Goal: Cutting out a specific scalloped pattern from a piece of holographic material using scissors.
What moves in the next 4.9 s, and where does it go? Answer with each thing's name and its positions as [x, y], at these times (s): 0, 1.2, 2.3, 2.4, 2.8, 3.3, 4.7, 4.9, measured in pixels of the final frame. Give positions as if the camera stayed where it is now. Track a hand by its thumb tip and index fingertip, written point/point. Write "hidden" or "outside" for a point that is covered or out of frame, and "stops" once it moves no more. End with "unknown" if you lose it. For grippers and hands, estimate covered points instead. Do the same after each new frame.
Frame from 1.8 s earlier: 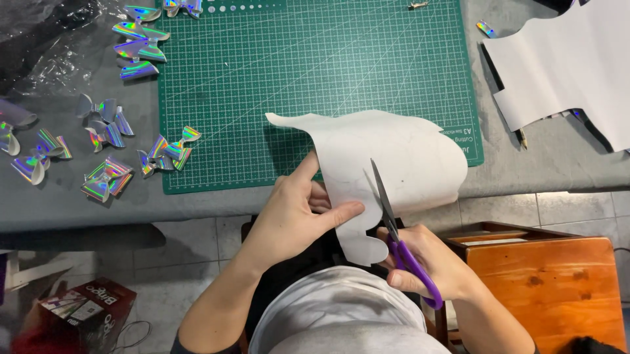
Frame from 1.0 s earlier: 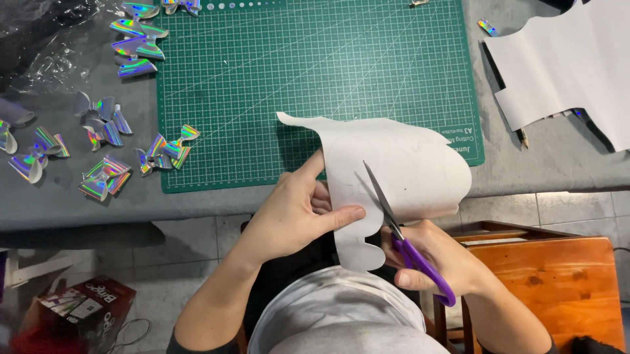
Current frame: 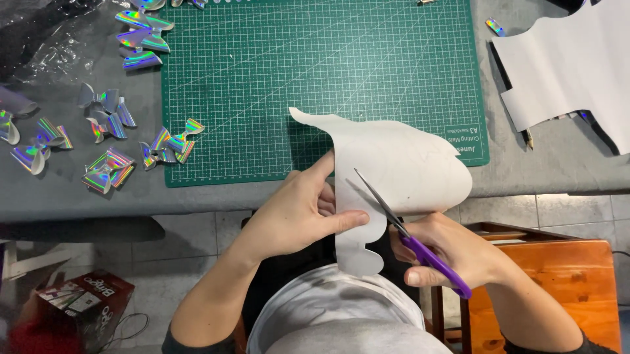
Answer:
purple-handled scissors: [406, 235] [411, 228] [411, 224] [411, 225] [411, 224] [409, 223] [385, 250] [383, 251]
white-backed scalloped holographic sheet: [389, 174] [392, 168] [390, 170] [390, 171] [388, 174] [384, 173] [374, 169] [371, 169]
left hand: [366, 220]/[359, 154] [365, 212]/[351, 145] [365, 215]/[358, 149] [364, 217]/[357, 150] [362, 217]/[356, 149] [363, 217]/[359, 153] [357, 213]/[344, 158] [356, 214]/[342, 158]
right hand: [412, 283]/[428, 260] [421, 277]/[433, 247] [426, 277]/[436, 245] [426, 277]/[441, 246] [420, 275]/[445, 245] [419, 273]/[445, 244] [388, 280]/[355, 227] [380, 278]/[356, 227]

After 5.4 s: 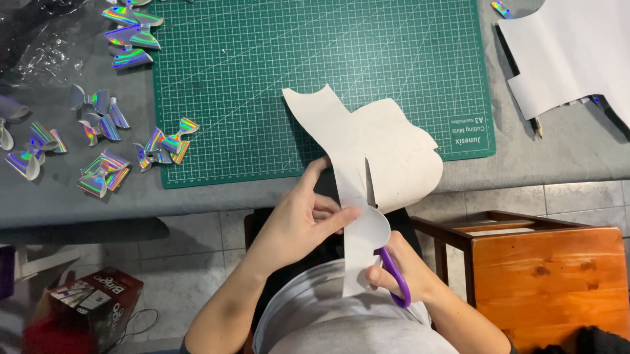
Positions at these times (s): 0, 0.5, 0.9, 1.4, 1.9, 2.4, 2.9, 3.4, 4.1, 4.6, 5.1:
purple-handled scissors: [381, 247] [381, 247] [380, 246] [380, 246] [382, 245] [386, 241] [397, 242] [404, 241] [402, 242] [396, 243] [395, 243]
white-backed scalloped holographic sheet: [366, 160] [366, 159] [366, 157] [366, 156] [370, 157] [386, 149] [395, 147] [391, 157] [390, 152] [392, 142] [393, 147]
left hand: [356, 208]/[336, 157] [355, 198]/[352, 204] [355, 199]/[352, 206] [355, 198]/[352, 207] [354, 175]/[354, 173] [360, 179]/[372, 174] [357, 174]/[368, 167] [366, 175]/[376, 174] [367, 179]/[377, 175] [371, 189]/[381, 202] [369, 189]/[380, 200]
right hand: [372, 272]/[352, 244] [371, 270]/[357, 246] [367, 266]/[354, 240] [366, 266]/[357, 247] [369, 267]/[364, 259] [373, 262]/[361, 223] [390, 272]/[367, 223] [398, 271]/[371, 244] [393, 268]/[364, 236] [386, 264]/[362, 232] [384, 264]/[362, 223]

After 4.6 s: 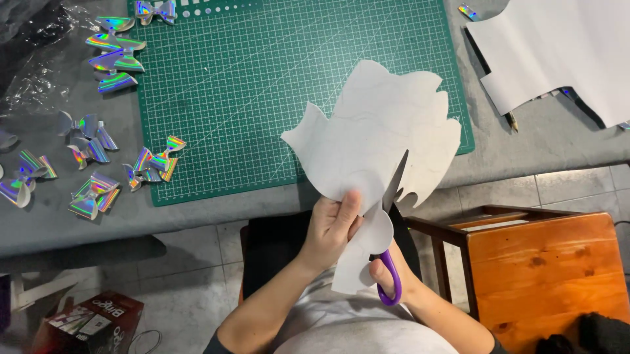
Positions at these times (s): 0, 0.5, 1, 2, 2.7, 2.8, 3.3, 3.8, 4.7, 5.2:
purple-handled scissors: [385, 246] [384, 246] [386, 246] [391, 240] [381, 235] [382, 235] [385, 233] [385, 233] stops
white-backed scalloped holographic sheet: [372, 148] [373, 153] [373, 154] [374, 156] [365, 156] [360, 151] [365, 154] [364, 156] [365, 162] [366, 164]
left hand: [355, 195]/[366, 206] [353, 195]/[366, 205] [350, 192]/[365, 193] [351, 195]/[372, 198] [351, 192]/[337, 167] [354, 190]/[337, 167] [354, 191]/[337, 163] [351, 194]/[334, 162] [355, 199]/[334, 155] [354, 202]/[326, 144]
right hand: [375, 267]/[352, 238] [373, 267]/[351, 229] [373, 267]/[351, 247] [381, 265]/[361, 247] [364, 265]/[364, 256] [366, 263]/[364, 256] [374, 267]/[357, 252] [373, 272]/[359, 258] [375, 272]/[357, 250] [372, 276]/[373, 259]

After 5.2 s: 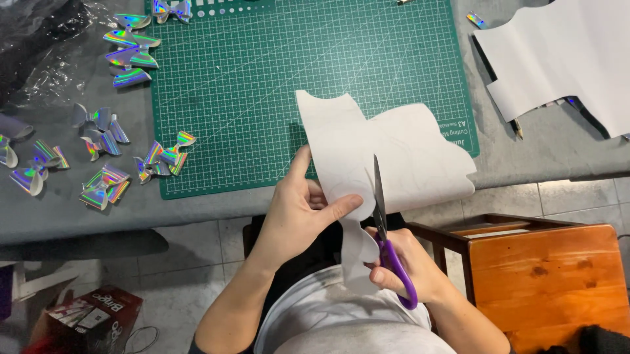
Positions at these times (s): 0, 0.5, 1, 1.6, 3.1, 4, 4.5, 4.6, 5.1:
purple-handled scissors: [384, 238] [380, 231] [378, 232] [372, 231] [379, 233] [385, 233] [389, 230] stops
white-backed scalloped holographic sheet: [372, 165] [364, 160] [360, 163] [358, 162] [367, 168] [376, 171] stops
left hand: [359, 202]/[333, 145] [355, 199]/[325, 140] [348, 201]/[323, 143] [348, 204]/[322, 140] [349, 214]/[332, 145] [346, 210]/[334, 145] [346, 217]/[338, 147] [347, 217]/[340, 147] [351, 220]/[349, 148]
right hand: [374, 277]/[375, 262] [377, 269]/[369, 253] [374, 274]/[383, 262] [376, 276]/[376, 255] [381, 280]/[391, 256] [392, 278]/[405, 252] [393, 280]/[418, 251] [394, 280]/[419, 249] [405, 279]/[420, 246]

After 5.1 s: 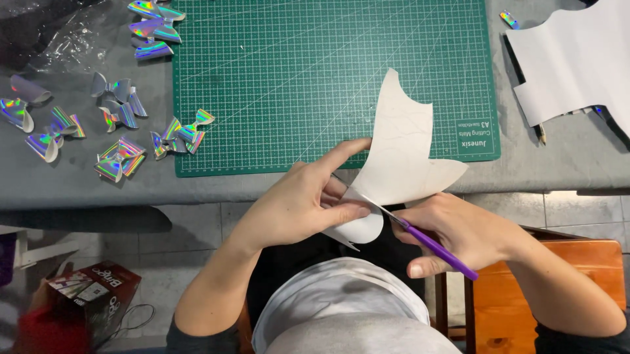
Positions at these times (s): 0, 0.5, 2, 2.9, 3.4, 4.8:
purple-handled scissors: [404, 224] [404, 224] [382, 247] [384, 247] [384, 247] [386, 242]
white-backed scalloped holographic sheet: [399, 167] [397, 169] [373, 173] [376, 171] stops
left hand: [366, 213]/[370, 139] [366, 213]/[369, 143] [364, 209]/[366, 216] [366, 212]/[370, 217] [367, 210]/[368, 216] [363, 194]/[375, 188]
right hand: [417, 277]/[431, 246] [414, 277]/[434, 244] [377, 279]/[352, 224] [368, 277]/[351, 236] [368, 275]/[353, 238] [374, 272]/[355, 239]

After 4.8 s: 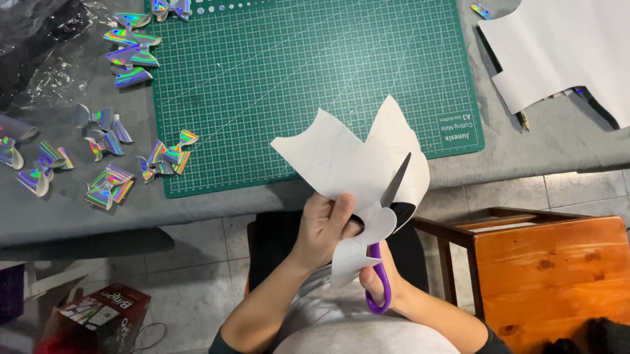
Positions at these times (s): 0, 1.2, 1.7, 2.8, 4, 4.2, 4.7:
left hand: [347, 199]/[359, 191] [343, 206]/[360, 209] [343, 206]/[360, 211] [337, 205]/[356, 196] [344, 193]/[350, 197] [344, 196]/[350, 204] [343, 198]/[350, 204]
right hand: [365, 275]/[346, 243] [370, 280]/[350, 247] [370, 278]/[353, 242] [374, 278]/[355, 243] [374, 271]/[345, 255] [374, 272]/[345, 258] [368, 272]/[358, 261]

